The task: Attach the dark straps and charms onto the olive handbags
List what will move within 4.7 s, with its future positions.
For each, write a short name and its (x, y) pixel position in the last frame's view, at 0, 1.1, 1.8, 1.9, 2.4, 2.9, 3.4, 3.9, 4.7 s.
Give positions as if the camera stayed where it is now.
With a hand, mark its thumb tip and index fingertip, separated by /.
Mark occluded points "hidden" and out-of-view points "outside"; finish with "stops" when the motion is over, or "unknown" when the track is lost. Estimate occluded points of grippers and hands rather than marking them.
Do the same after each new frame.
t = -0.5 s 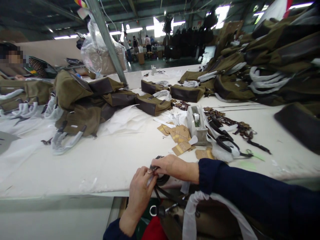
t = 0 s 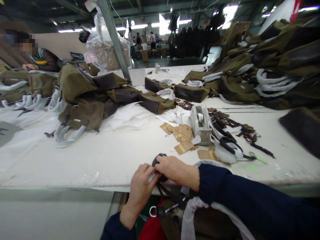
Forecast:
coiled dark strap: (159, 167) (160, 167) (160, 167) (161, 167) (163, 170) (164, 169) (165, 170) (166, 171) (168, 173)
olive handbag with white-wrapped handles: (205, 219) (205, 219) (205, 219) (205, 219) (205, 219) (205, 219) (205, 219) (205, 219) (217, 230)
white tie strip: (151, 177) (155, 178) (154, 192) (154, 193) (163, 197) (166, 189) (169, 184) (171, 185) (163, 198)
left hand: (159, 174)/(158, 173) (155, 174)/(158, 173) (157, 181)/(162, 179) (158, 182)/(164, 179) (162, 185)/(170, 182) (164, 183)/(169, 183) (167, 186)/(171, 182) (167, 185)/(172, 182) (164, 167)/(163, 161)
right hand: (161, 172)/(160, 172) (161, 173)/(159, 174) (162, 173)/(161, 174) (162, 172)/(162, 174) (167, 174)/(165, 176) (169, 200)/(168, 198) (175, 208)/(175, 209) (179, 209)/(177, 208) (232, 198)/(226, 198)

